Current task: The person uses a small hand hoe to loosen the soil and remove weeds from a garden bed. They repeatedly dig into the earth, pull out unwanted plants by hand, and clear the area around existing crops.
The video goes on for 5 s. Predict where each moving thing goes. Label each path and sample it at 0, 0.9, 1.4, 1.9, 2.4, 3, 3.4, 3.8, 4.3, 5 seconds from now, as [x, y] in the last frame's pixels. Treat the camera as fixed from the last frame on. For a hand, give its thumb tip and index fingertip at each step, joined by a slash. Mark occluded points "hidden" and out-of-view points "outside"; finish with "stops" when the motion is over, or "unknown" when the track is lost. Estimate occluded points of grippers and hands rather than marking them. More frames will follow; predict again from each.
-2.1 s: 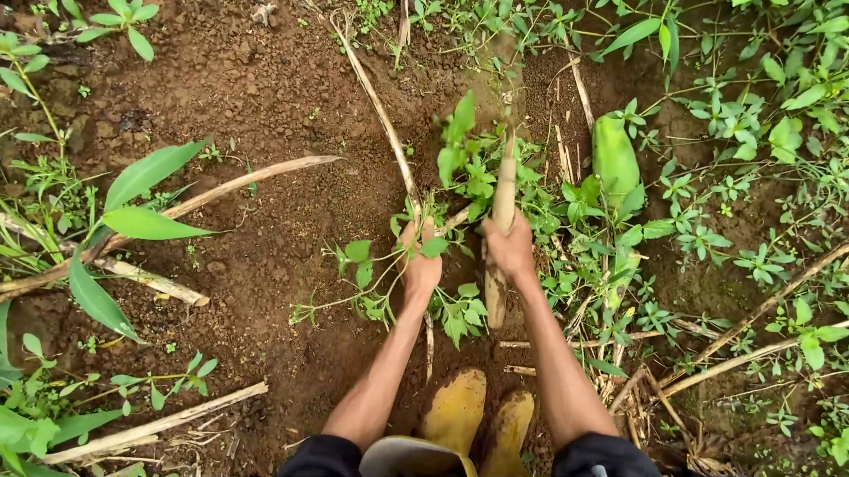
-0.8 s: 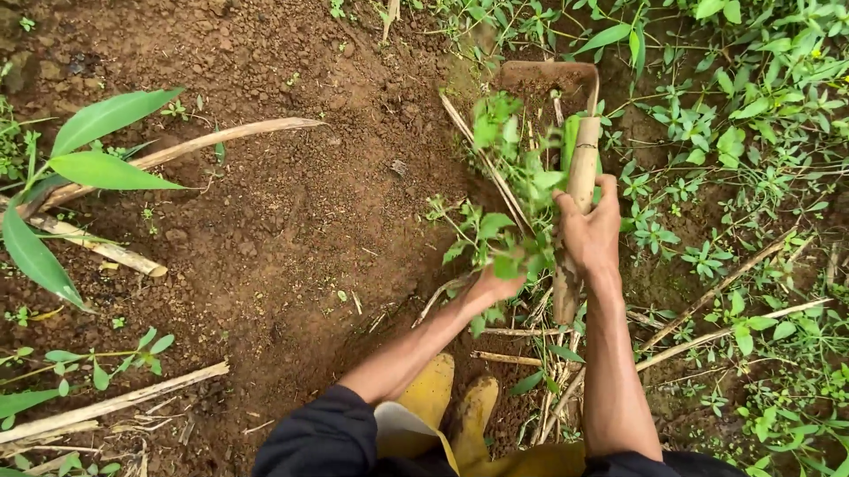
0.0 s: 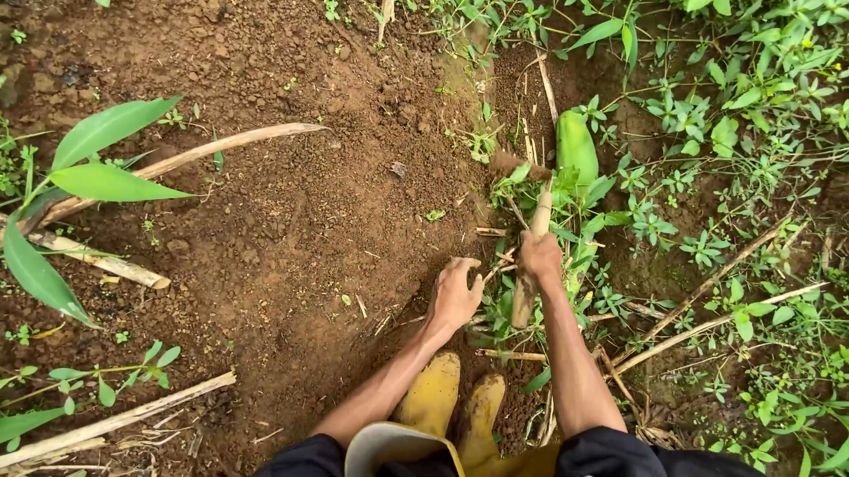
small hand hoe with wooden handle: [540, 219] [515, 186] [498, 201] [492, 175] [510, 237] [500, 214] [543, 167] [491, 191] [564, 254] [509, 270]
small broad-leaved weed sprig: hidden [508, 150] [395, 120] [406, 153] [426, 181] [429, 183] [432, 181] [441, 203] [511, 239] hidden
left hand: [478, 283]/[476, 266] [460, 279]/[466, 267] [456, 282]/[462, 267] [460, 271]/[466, 259] [442, 215]/[453, 205] [433, 196]/[442, 198] [432, 199]/[443, 197] [444, 234]/[449, 225] [505, 272]/[523, 251] [462, 258]/[449, 224]
right hand: [516, 234]/[529, 246] [488, 204]/[500, 207] [480, 228]/[487, 233] [474, 195]/[477, 201] [485, 260]/[495, 262] [478, 238]/[484, 246] [507, 187]/[508, 188] [462, 212]/[477, 215] [528, 269]/[540, 278] [500, 292]/[502, 302]

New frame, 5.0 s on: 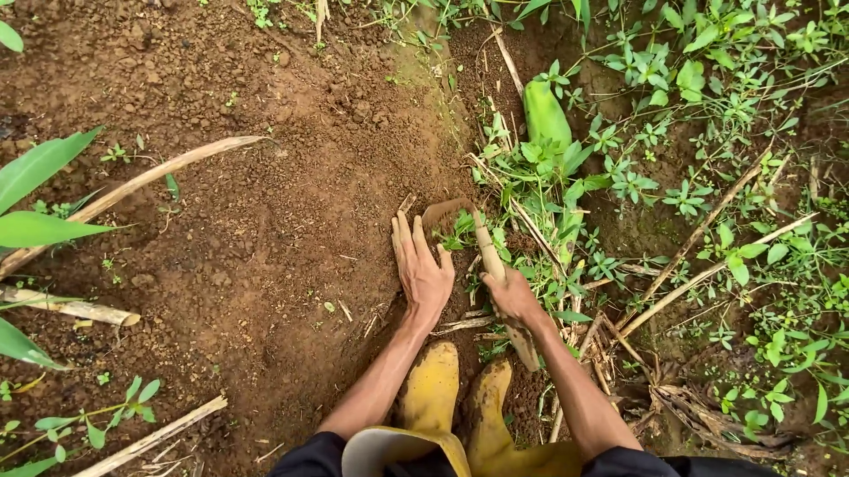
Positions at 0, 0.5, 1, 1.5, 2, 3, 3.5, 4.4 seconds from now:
small hand hoe with wooden handle: [490, 254] [511, 208] [483, 226] [488, 245] [496, 203] [523, 254] [516, 320] [488, 270]
left hand: [436, 251]/[417, 219] [475, 293]/[478, 273] [440, 252]/[449, 242] [431, 254]/[440, 239] [443, 270]/[418, 239] [466, 250]/[466, 233] [439, 206]/[440, 186] [430, 251]/[413, 219]
right hand: [483, 278]/[488, 289] [488, 222]/[500, 227] [469, 235]/[468, 249] [465, 254]/[473, 272] [475, 205]/[485, 217] [499, 260]/[507, 277] [507, 327]/[502, 344] [474, 276]/[474, 295]

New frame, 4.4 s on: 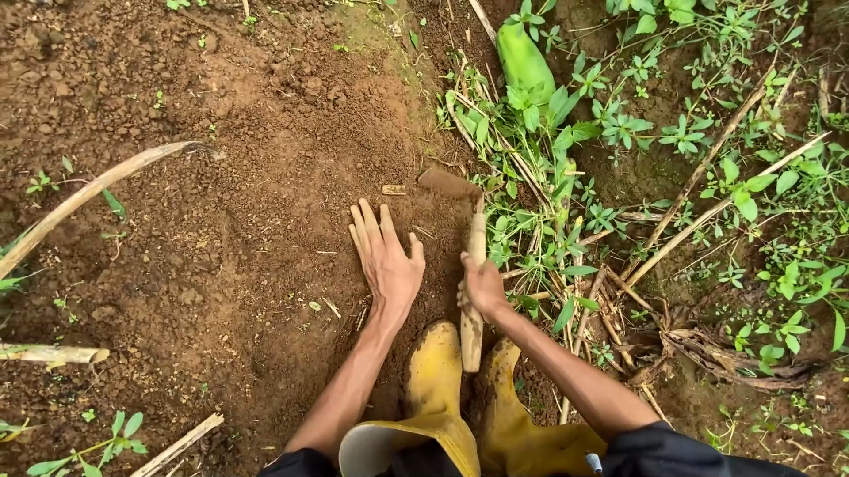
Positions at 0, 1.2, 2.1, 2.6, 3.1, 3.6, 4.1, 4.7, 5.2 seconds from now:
small hand hoe with wooden handle: [476, 245] [472, 175] [386, 113] outside outside outside outside outside outside
left hand: [408, 237]/[384, 206] [427, 239]/[400, 204] [307, 223]/[272, 192] [314, 200]/[251, 167] [315, 181]/[234, 165] [293, 167]/[231, 159] [306, 179]/[254, 173] [334, 23]/outside outside
right hand: [461, 254]/[465, 273] [445, 179]/[459, 195] [378, 138]/[397, 145] [372, 28]/[402, 38] outside outside outside outside outside

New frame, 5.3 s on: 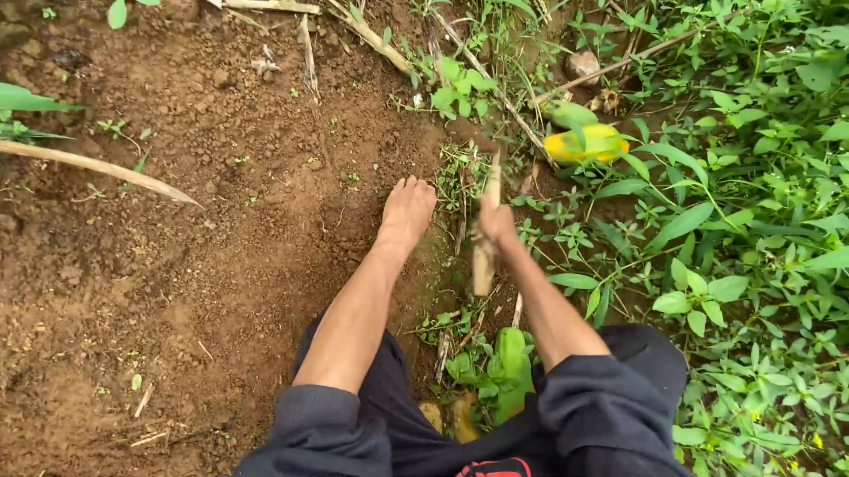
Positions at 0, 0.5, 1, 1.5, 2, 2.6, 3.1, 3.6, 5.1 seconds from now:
small hand hoe with wooden handle: [491, 199] [476, 250] [446, 253] [442, 293] [455, 253] [447, 263] [476, 217] [470, 222] [472, 205]
left hand: [425, 213]/[428, 196] [421, 156]/[430, 143] [374, 165]/[392, 146] [384, 180]/[406, 154] [363, 177]/[390, 162] [361, 169]/[380, 155] [392, 219]/[397, 200] [401, 232]/[402, 232] [343, 167]/[357, 147]
right hand: [474, 198]/[479, 215] [459, 252]/[458, 270] [432, 261]/[435, 272] [432, 305]/[427, 317] [438, 255]/[434, 268] [434, 280]/[441, 290] [456, 226]/[461, 239] [455, 237]/[456, 245] [459, 233]/[465, 222]

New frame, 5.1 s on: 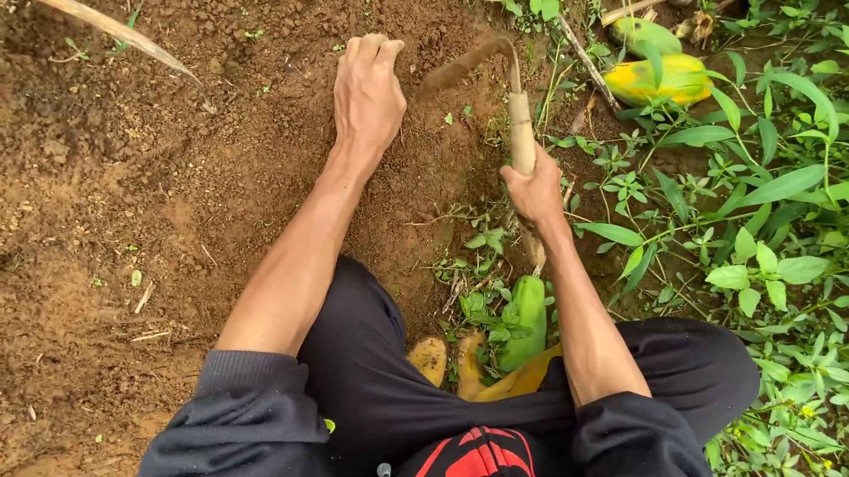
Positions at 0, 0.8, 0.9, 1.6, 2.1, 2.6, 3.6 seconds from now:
small hand hoe with wooden handle: [521, 135] [536, 169] [551, 160] [555, 184] [494, 182] [547, 167] [508, 99]
left hand: [375, 67]/[394, 42] [377, 67]/[388, 47] [399, 82]/[405, 54] [460, 167]/[465, 126] [456, 132]/[447, 134] [478, 225]/[479, 190] [474, 233]/[468, 220]
right hand: [501, 168]/[510, 155] [553, 204]/[546, 185] [544, 193]/[558, 169] [538, 214]/[545, 209] [472, 202]/[481, 207] [518, 175]/[521, 184] [490, 128]/[495, 125]

